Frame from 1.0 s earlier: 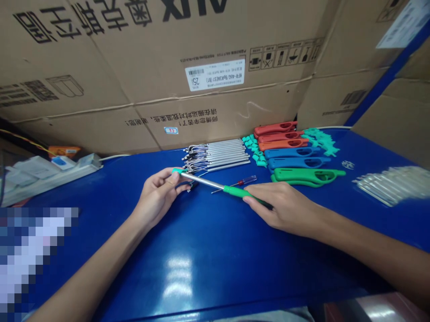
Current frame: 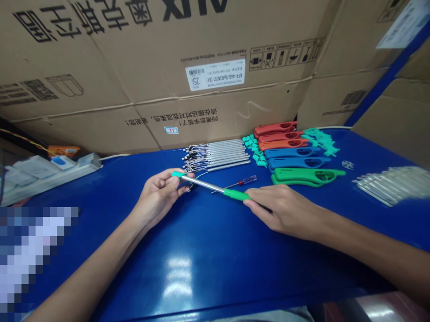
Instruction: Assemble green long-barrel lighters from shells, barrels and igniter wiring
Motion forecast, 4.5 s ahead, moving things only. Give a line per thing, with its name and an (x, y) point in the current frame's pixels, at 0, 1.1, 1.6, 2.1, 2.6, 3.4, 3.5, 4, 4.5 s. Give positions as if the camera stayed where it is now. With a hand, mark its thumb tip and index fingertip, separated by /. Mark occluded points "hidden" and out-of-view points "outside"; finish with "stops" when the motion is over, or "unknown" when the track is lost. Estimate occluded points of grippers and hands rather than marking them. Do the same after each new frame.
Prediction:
green long-barrel lighter: (239, 196) (238, 200) (246, 202) (249, 208) (258, 219) (260, 230) (260, 230) (255, 227) (252, 226)
teal plastic barrel collar: (177, 174) (173, 175) (183, 179) (188, 180) (189, 182) (205, 197) stops
left hand: (186, 179)/(186, 174) (182, 177)/(181, 178) (194, 180)/(188, 188) (196, 179)/(195, 189) (195, 186)/(197, 186) (210, 207)/(215, 192) (211, 208)/(217, 191) (216, 203)/(216, 196) (216, 199)/(212, 206)
right hand: (247, 201)/(253, 213) (245, 206)/(255, 220) (243, 209)/(249, 208) (244, 212)/(249, 213) (241, 219)/(255, 240) (235, 223)/(244, 237) (236, 221)/(244, 236) (235, 213)/(240, 231) (234, 210)/(238, 231)

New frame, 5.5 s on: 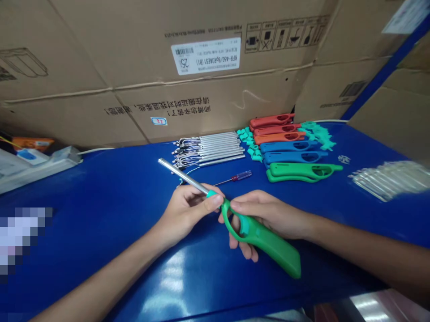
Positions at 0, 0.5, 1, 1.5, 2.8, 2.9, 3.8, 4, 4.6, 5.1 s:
green long-barrel lighter: (243, 224) (242, 220) (243, 216) (244, 217) (243, 219) (243, 220) (219, 191) (208, 183) (206, 184) (193, 177)
teal plastic barrel collar: (213, 196) (216, 195) (219, 195) (220, 197) (219, 203) (219, 204) (187, 175) (177, 168) (182, 164) (162, 164)
left hand: (225, 199)/(227, 200) (213, 192)/(219, 186) (216, 193)/(215, 189) (218, 196)/(217, 191) (229, 212)/(235, 204) (228, 214)/(233, 206) (198, 176)/(201, 182) (185, 162)/(195, 170) (202, 177)/(212, 175) (195, 170)/(197, 180)
right hand: (231, 203)/(226, 224) (230, 200)/(235, 221) (230, 198)/(237, 222) (231, 198)/(239, 224) (231, 201)/(238, 233) (232, 201)/(238, 235) (237, 194)/(223, 219) (234, 190)/(222, 218) (234, 196)/(233, 202) (236, 188)/(230, 186)

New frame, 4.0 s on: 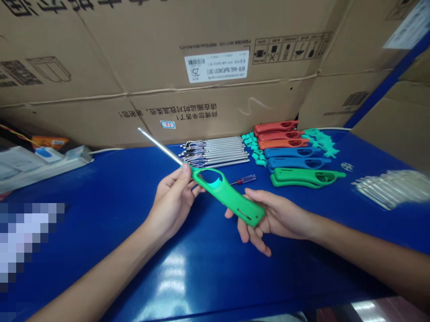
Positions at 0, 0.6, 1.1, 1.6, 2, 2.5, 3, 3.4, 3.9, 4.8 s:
green long-barrel lighter: (216, 184) (214, 186) (202, 178) (199, 177) (202, 177) (202, 185) (202, 177) (203, 176) (201, 181) (201, 178)
teal plastic barrel collar: (188, 169) (192, 166) (174, 165) (172, 163) (179, 163) (177, 171) (180, 159) (181, 155) (177, 160) (179, 155)
left hand: (197, 164)/(204, 172) (212, 179)/(220, 178) (205, 172)/(205, 182) (207, 175)/(203, 182) (207, 175)/(206, 199) (205, 177)/(198, 201) (209, 174)/(198, 191) (205, 177)/(210, 169) (208, 185)/(204, 186) (209, 183)/(203, 183)
right hand: (240, 192)/(228, 219) (241, 198)/(238, 204) (243, 190)/(236, 188) (241, 200)/(232, 191) (243, 199)/(231, 191) (238, 200)/(229, 196) (237, 203)/(228, 192) (237, 206)/(225, 195) (237, 213)/(223, 200) (239, 225)/(228, 200)

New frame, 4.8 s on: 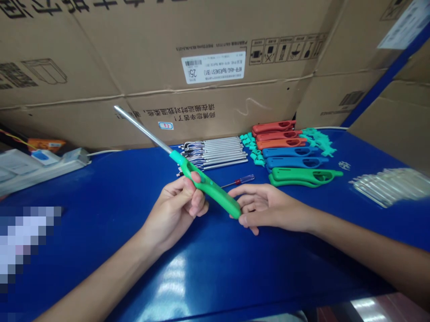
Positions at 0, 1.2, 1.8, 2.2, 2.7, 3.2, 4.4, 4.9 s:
green long-barrel lighter: (199, 179) (224, 188) (223, 192) (224, 191) (225, 193) (223, 193) (216, 190) (205, 174)
teal plastic barrel collar: (177, 157) (203, 173) (204, 179) (204, 177) (204, 180) (203, 180) (193, 183) (183, 160)
left hand: (206, 185)/(201, 185) (230, 198)/(229, 211) (232, 203)/(232, 214) (231, 202)/(231, 212) (232, 204)/(232, 214) (233, 204)/(231, 216) (221, 195)/(222, 203) (209, 182)/(212, 192)
right hand: (238, 226)/(227, 201) (263, 233)/(223, 198) (239, 234)/(223, 207) (239, 235)/(224, 203) (238, 236)/(227, 210) (239, 245)/(226, 213) (244, 199)/(241, 195) (302, 137)/(299, 138)

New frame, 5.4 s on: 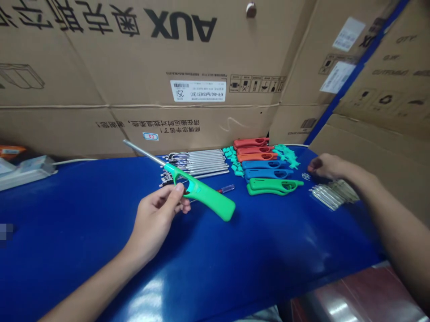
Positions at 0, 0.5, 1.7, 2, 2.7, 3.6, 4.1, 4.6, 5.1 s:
green long-barrel lighter: (191, 185) (191, 185) (180, 194) (182, 186) (184, 200) (184, 227) stops
teal plastic barrel collar: (170, 167) (170, 168) (161, 175) (159, 178) hidden hidden hidden hidden hidden
left hand: (187, 187)/(188, 196) (187, 187)/(189, 195) (181, 189)/(189, 182) (196, 197)/(193, 182) (198, 209)/(194, 191) (201, 234)/(201, 224) stops
right hand: (304, 154)/(302, 152) (304, 176)/(302, 174) (220, 200)/(219, 205) (221, 202)/(218, 205) (212, 206)/(217, 209) (213, 216)/(211, 219) (219, 214)/(214, 218) (221, 219)/(215, 225) (224, 211)/(214, 213)

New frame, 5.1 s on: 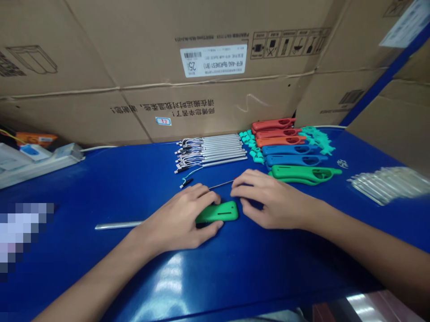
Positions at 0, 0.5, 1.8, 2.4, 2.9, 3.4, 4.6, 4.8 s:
green long-barrel lighter: (201, 215) (200, 215) (203, 217) (203, 217) (203, 217) (202, 217) (210, 221) (210, 221)
small screwdriver with red-purple handle: (230, 182) (234, 185) (237, 191) (235, 191) (233, 195) (235, 198) (231, 196) (241, 200)
left hand: (219, 222)/(221, 210) (214, 223)/(216, 213) (227, 224)/(224, 210) (226, 224)/(226, 209) (226, 224)/(223, 212) (226, 224)/(223, 214) (229, 227)/(224, 218) (229, 228)/(225, 218)
right hand: (243, 200)/(232, 202) (245, 189)/(232, 182) (241, 202)/(232, 165) (239, 201)/(230, 168) (234, 204)/(227, 204) (229, 209)/(235, 209) (223, 214)/(233, 211) (224, 213)/(236, 213)

